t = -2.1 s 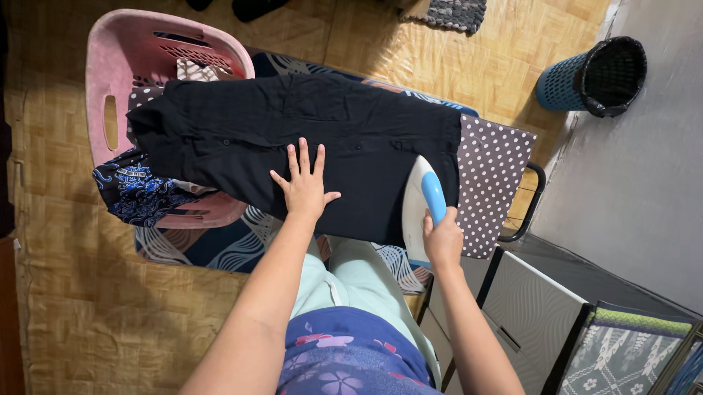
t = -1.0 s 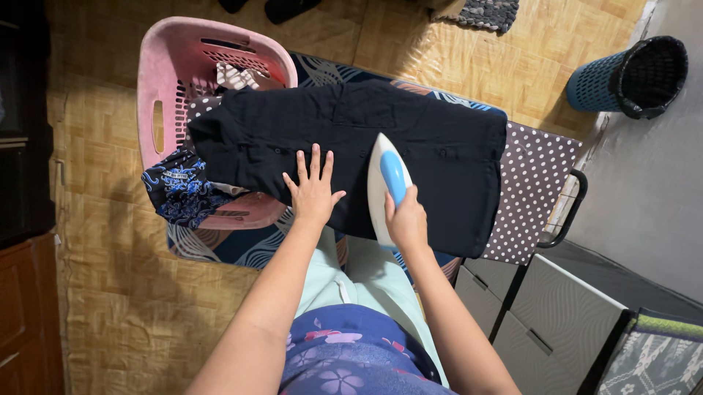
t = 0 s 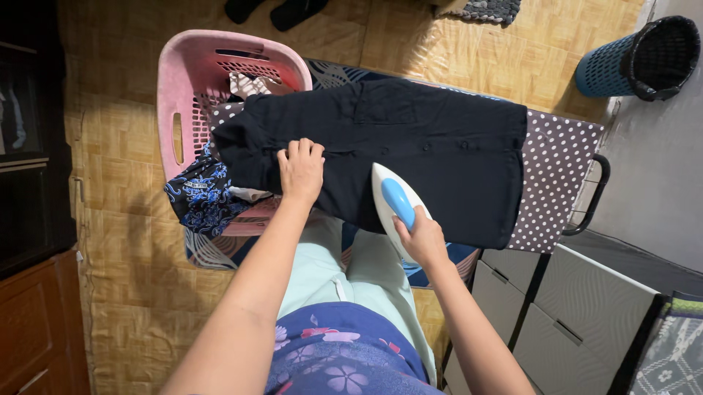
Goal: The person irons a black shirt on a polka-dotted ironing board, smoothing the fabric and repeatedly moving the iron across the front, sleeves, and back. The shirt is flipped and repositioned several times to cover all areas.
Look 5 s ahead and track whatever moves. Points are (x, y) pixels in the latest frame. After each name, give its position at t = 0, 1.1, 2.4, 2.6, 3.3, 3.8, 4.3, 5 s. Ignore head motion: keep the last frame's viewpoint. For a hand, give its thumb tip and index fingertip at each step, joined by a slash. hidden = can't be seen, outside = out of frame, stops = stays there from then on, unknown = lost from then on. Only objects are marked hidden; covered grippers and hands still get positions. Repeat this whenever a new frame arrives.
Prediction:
white and blue iron: (399, 211) (356, 181) (300, 178) (308, 202) (303, 209) (276, 206) (240, 179) (271, 190)
left hand: (324, 159)/(321, 148) (322, 163)/(315, 155) (277, 156)/(271, 149) (280, 157)/(273, 152) (264, 154)/(253, 145) (240, 168)/(237, 173) (238, 158)/(234, 158) (231, 149)/(232, 153)
right hand: (395, 219)/(411, 218) (362, 185)/(382, 184) (320, 189)/(340, 186) (330, 210)/(349, 207) (331, 220)/(350, 215) (318, 215)/(335, 206) (286, 183)/(305, 178) (311, 194)/(330, 190)

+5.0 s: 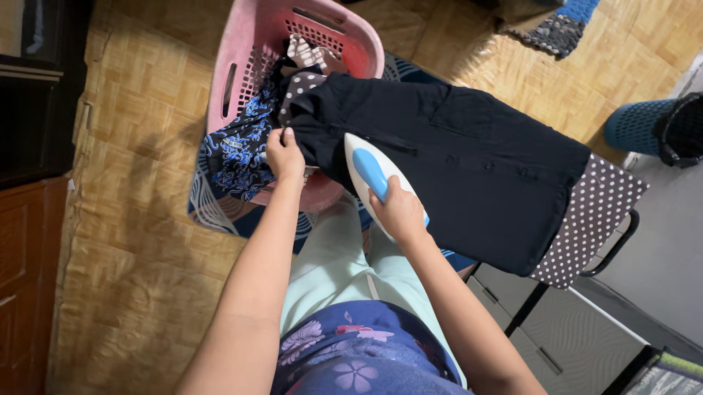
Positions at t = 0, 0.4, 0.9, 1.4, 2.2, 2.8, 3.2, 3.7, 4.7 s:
black button-up shirt: (437, 165) (430, 153) (430, 153) (430, 153) (430, 153) (419, 153) (396, 152) (377, 155) (428, 155)
white and blue iron: (377, 182) (436, 212) (533, 227) (617, 191) (651, 215) (612, 215) stops
left hand: (289, 127)/(288, 132) (360, 148)/(352, 132) (473, 191)/(481, 163) (471, 195)/(478, 162) (466, 186)/(476, 155) (328, 161)/(312, 168) (290, 161)/(275, 159) (263, 181)/(249, 175) (337, 60)/(302, 50)
right hand: (370, 191)/(389, 190) (420, 221)/(439, 224) (503, 233)/(517, 240) (565, 185)/(579, 193) (602, 213)/(631, 213) (526, 181)/(534, 186) (504, 205)/(512, 207) (457, 240)/(464, 243) (527, 145)/(543, 141)

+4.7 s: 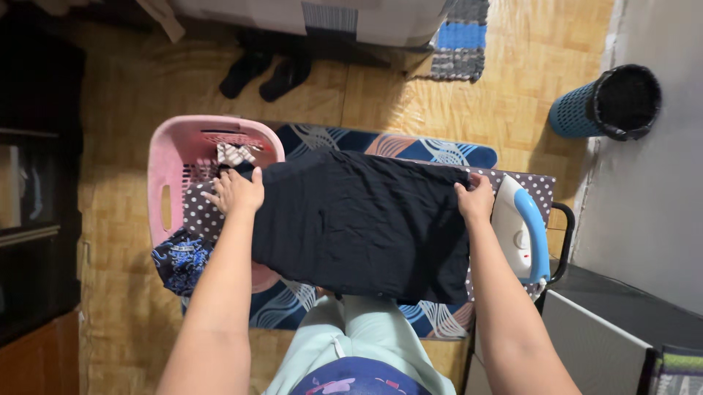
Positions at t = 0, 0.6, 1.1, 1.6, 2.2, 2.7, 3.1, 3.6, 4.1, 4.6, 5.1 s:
black button-up shirt: (357, 225) (358, 226) (336, 262) (329, 376) (337, 267) (358, 236) (369, 236) (358, 231) (348, 225) (352, 225) (357, 225)
left hand: (258, 169)/(231, 169) (244, 162)/(248, 165) (218, 230)/(240, 229) (179, 352)/(198, 343) (204, 195)/(216, 176) (252, 132)/(242, 107) (261, 146)/(228, 130) (236, 237)/(214, 235) (218, 241)/(200, 246) (216, 242)/(199, 244) (332, 250)/(328, 208)
right hand: (458, 183)/(473, 175) (486, 172)/(491, 177) (502, 267)/(508, 267) (503, 389)/(505, 389) (527, 232)/(523, 232) (491, 183)/(495, 190) (493, 192)/(504, 186) (457, 284)/(480, 287) (453, 275)/(465, 284) (458, 284)/(470, 291) (515, 230)/(542, 227)

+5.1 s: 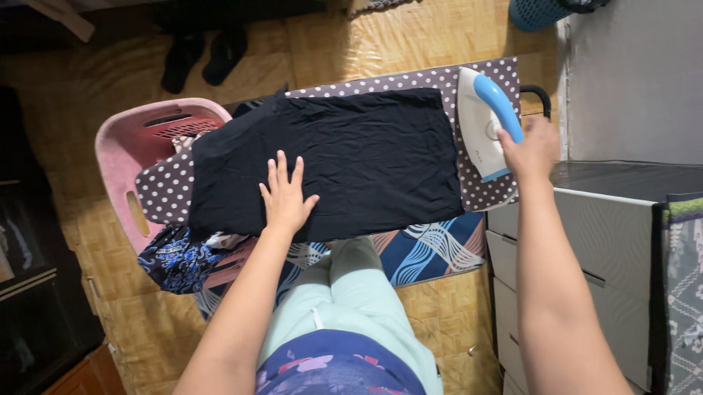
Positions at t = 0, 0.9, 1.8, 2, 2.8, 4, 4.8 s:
white and blue iron: (488, 123) (365, 187) (441, 183) (413, 170) (432, 163) (452, 163) (473, 206)
left hand: (315, 201)/(299, 159) (320, 208)/(301, 157) (317, 208)/(299, 158) (318, 212)/(299, 161) (321, 217)/(302, 168) stops
right hand: (500, 132)/(529, 120) (357, 196)/(375, 196) (432, 199)/(444, 194) (401, 189)/(418, 187) (419, 181)/(431, 182) (449, 166)/(458, 171) (466, 217)/(478, 217)

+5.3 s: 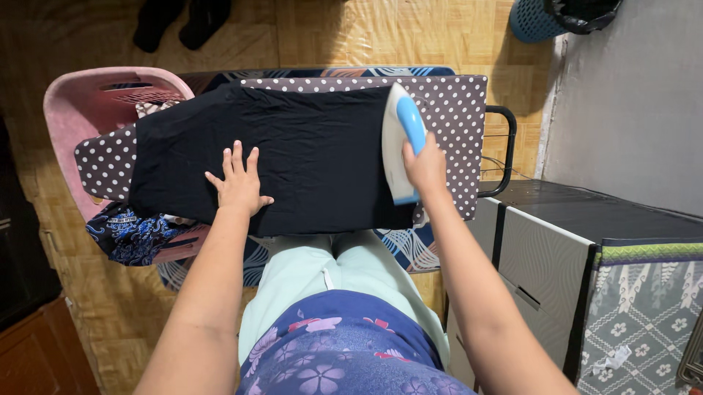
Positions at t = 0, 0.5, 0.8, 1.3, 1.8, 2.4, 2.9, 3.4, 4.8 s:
black button-up shirt: (275, 160) (275, 160) (275, 160) (295, 140) (311, 142) (309, 143) (312, 152) (292, 154) (315, 159)
white and blue iron: (403, 140) (406, 178) (404, 215) (400, 198) (421, 207) (424, 169) (423, 204) (418, 154) (377, 208)
left hand: (271, 203)/(253, 148) (269, 201)/(250, 146) (275, 182)/(254, 139) (385, 117)/(408, 87) (386, 126)/(416, 87) (383, 125)/(414, 83) (399, 85)/(400, 75) (407, 85)/(398, 84) (361, 85)/(365, 76)
right hand: (406, 141)/(420, 143) (406, 185)/(419, 180) (401, 223)/(413, 219) (394, 204)/(407, 210) (419, 215)/(426, 217) (420, 173)/(428, 180) (419, 211)/(426, 217) (412, 160)/(422, 172) (370, 218)/(379, 219)

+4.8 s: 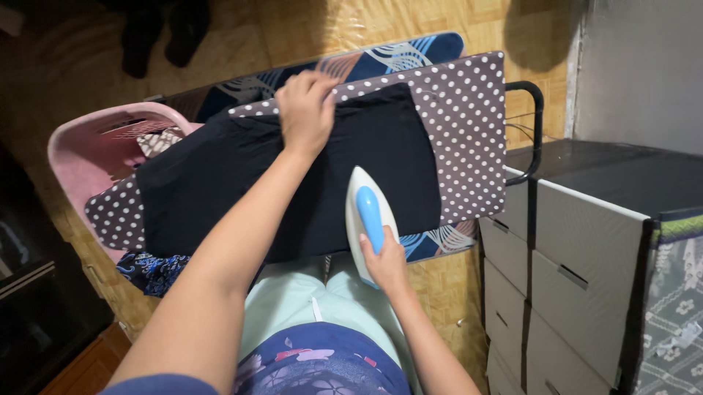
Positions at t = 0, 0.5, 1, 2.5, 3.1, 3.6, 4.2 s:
white and blue iron: (370, 223) (346, 158) (370, 153) (330, 119) (316, 144) (342, 198) (454, 175)
left hand: (332, 98)/(334, 87) (297, 153)/(288, 119) (293, 151)/(286, 117) (250, 111)/(251, 112) (250, 112)/(253, 113) (254, 109)/(256, 108) (349, 113)/(351, 103)
right hand: (362, 235)/(374, 234) (345, 170)/(369, 161) (372, 159)/(385, 160) (342, 122)/(348, 117) (321, 161)/(330, 148) (331, 211)/(360, 211) (451, 170)/(461, 191)

